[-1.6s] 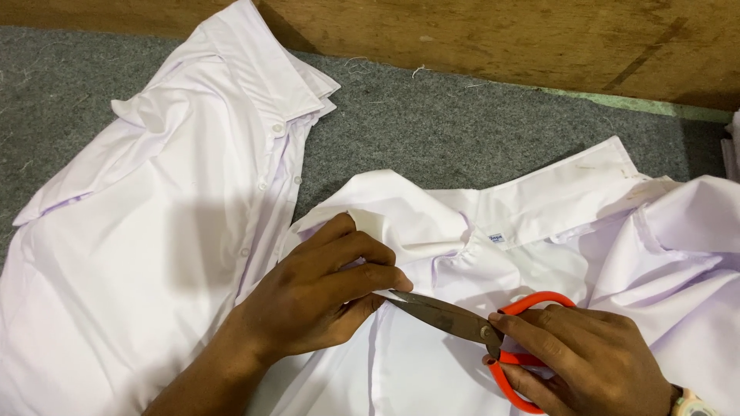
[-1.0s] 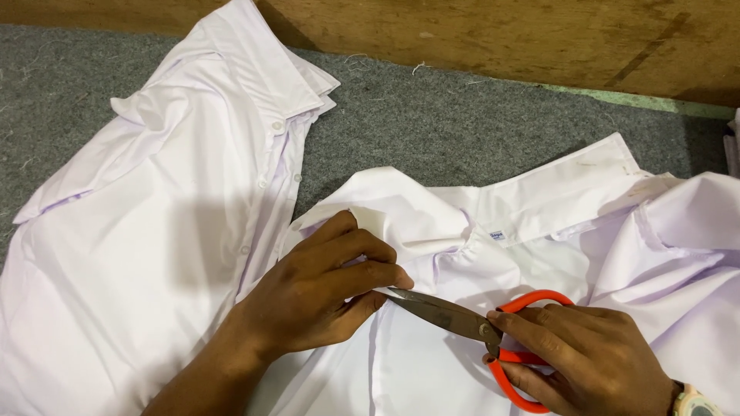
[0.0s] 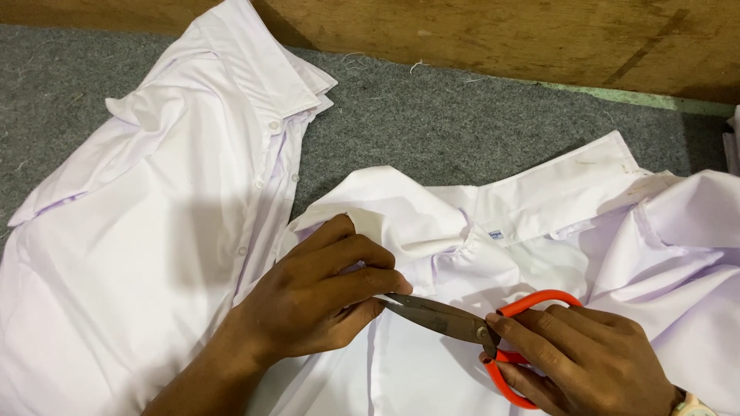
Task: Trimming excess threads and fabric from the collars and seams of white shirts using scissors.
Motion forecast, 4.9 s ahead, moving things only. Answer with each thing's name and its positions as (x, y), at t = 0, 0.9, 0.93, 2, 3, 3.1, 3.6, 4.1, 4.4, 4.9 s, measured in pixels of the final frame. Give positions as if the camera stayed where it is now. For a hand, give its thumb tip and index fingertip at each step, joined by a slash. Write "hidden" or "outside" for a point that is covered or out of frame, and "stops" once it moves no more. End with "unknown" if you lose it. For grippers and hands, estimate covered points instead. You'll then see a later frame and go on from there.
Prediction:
left hand: (395, 282)/(407, 285) (390, 280)/(406, 283) (390, 280)/(406, 282) (400, 298)/(394, 298) (405, 308)/(392, 301) stops
right hand: (500, 364)/(499, 321) (502, 367)/(496, 325) (503, 368)/(499, 327) (509, 335)/(504, 306) (506, 343)/(499, 307) (504, 344)/(498, 307) (501, 352)/(496, 311) (501, 350)/(494, 309) (497, 349)/(492, 309) (501, 356)/(497, 314)

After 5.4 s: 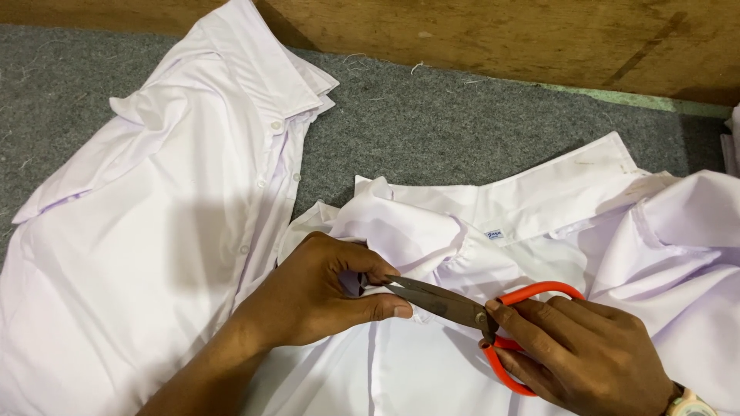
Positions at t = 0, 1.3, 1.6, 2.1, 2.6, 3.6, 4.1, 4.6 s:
red-handled scissors: (482, 319) (478, 319) (478, 323) (476, 323) (476, 324) (511, 373) (496, 369) (493, 367)
left hand: (410, 311)/(398, 303) (412, 318)/(405, 305) (413, 321)/(407, 306) (413, 324)/(407, 304) (411, 325)/(406, 306) (406, 291)/(406, 283) (402, 300)/(409, 284) (404, 305)/(414, 289)
right hand: (498, 341)/(493, 307) (497, 343)/(489, 307) (496, 346)/(488, 311) (494, 345)/(490, 309) (495, 347)/(495, 315) (550, 413)/(514, 385) (536, 404)/(495, 376) (540, 403)/(496, 379)

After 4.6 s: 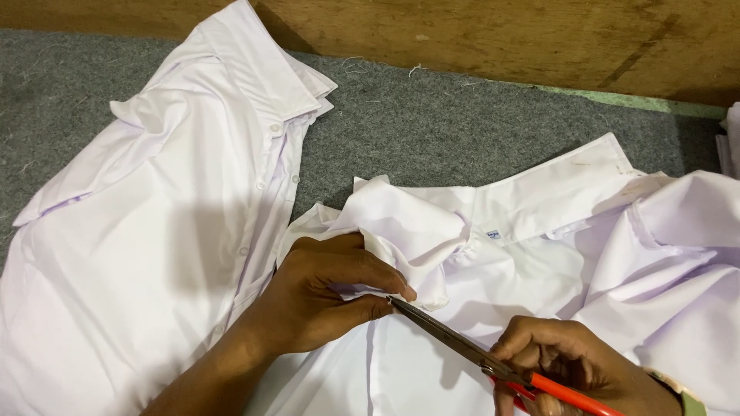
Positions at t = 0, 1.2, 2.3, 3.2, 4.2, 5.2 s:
red-handled scissors: (490, 365) (489, 365) (483, 366) (568, 282) (536, 271) (535, 277)
left hand: (401, 304)/(412, 288) (402, 307)/(410, 288) (409, 313)/(418, 299) (413, 311)/(410, 291) (350, 227)/(362, 221) (318, 189)/(317, 228)
right hand: (536, 399)/(493, 377) (531, 399)/(492, 375) (521, 398)/(488, 374) (619, 317)/(560, 311) (576, 307)/(530, 276) (580, 319)/(527, 276)

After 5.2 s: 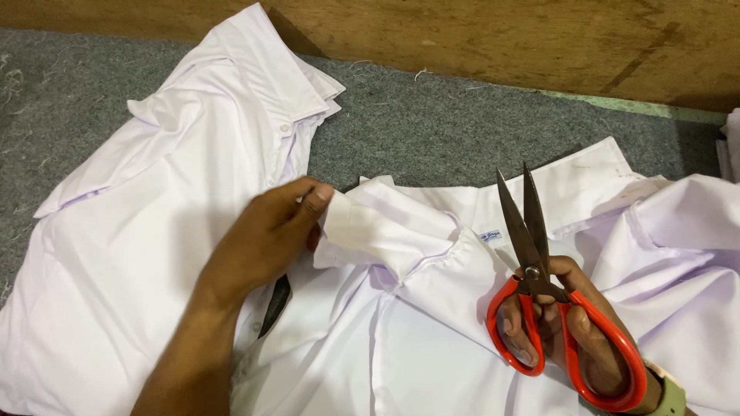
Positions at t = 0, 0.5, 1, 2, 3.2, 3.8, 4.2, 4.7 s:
red-handled scissors: (533, 274) (522, 295) (521, 296) (524, 298) (517, 307) (482, 342) (477, 344) (476, 346)
left hand: (327, 188)/(325, 225) (357, 232)/(367, 195) (370, 246)/(347, 164) (326, 211)/(315, 151) (357, 230)/(344, 153) (377, 245)/(365, 218) (378, 254)/(365, 239) (386, 278)/(373, 264)
right hand: (574, 313)/(525, 274) (559, 338)/(514, 292) (561, 341)/(508, 289) (562, 345)/(513, 294) (551, 356)/(502, 297) (506, 398)/(481, 335) (500, 398)/(474, 338) (498, 399)/(472, 341)

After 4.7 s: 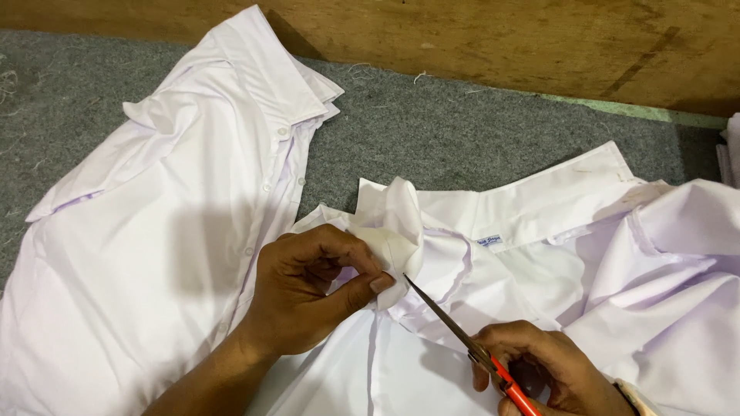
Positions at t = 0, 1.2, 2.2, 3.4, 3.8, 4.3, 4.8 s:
red-handled scissors: (479, 352) (490, 349) (479, 356) (491, 351) (493, 348) stops
left hand: (388, 283)/(374, 269) (386, 256)/(377, 235) (394, 278)/(389, 241) (382, 274)/(365, 172) (360, 252)/(339, 151) (332, 202)/(321, 141) (346, 250)/(349, 156)
right hand: (502, 408)/(474, 347) (521, 403)/(483, 338) (510, 406)/(471, 347) (527, 405)/(482, 346) stops

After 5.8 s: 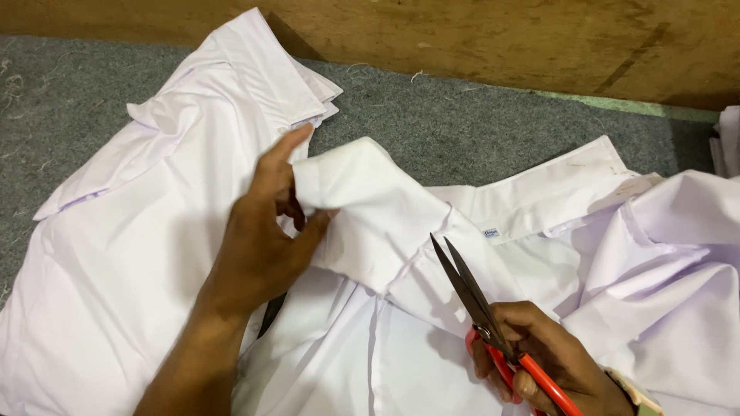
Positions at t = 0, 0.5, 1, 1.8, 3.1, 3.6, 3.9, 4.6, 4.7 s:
red-handled scissors: (488, 332) (488, 334) (491, 327) (438, 230) (432, 239) (447, 226) (514, 175) (516, 175) (516, 184)
white collared shirt: (495, 292) (495, 294) (498, 292) (506, 323) (512, 321) (512, 315) (504, 306) (504, 314) (504, 315)
left hand: (328, 217)/(308, 131) (326, 204)/(308, 175) (424, 286)/(406, 255) (416, 274)/(423, 270) (417, 282)/(396, 286) (403, 274)/(388, 269) (326, 186)/(304, 154) (345, 221)/(342, 222) (346, 221)/(341, 226)
right hand: (518, 386)/(478, 329) (519, 386)/(477, 328) (517, 376)/(478, 322) (460, 268)/(456, 178) (449, 273)/(437, 205) (465, 260)/(464, 191) (500, 209)/(519, 172) (503, 213)/(513, 176) (498, 222)/(516, 180)

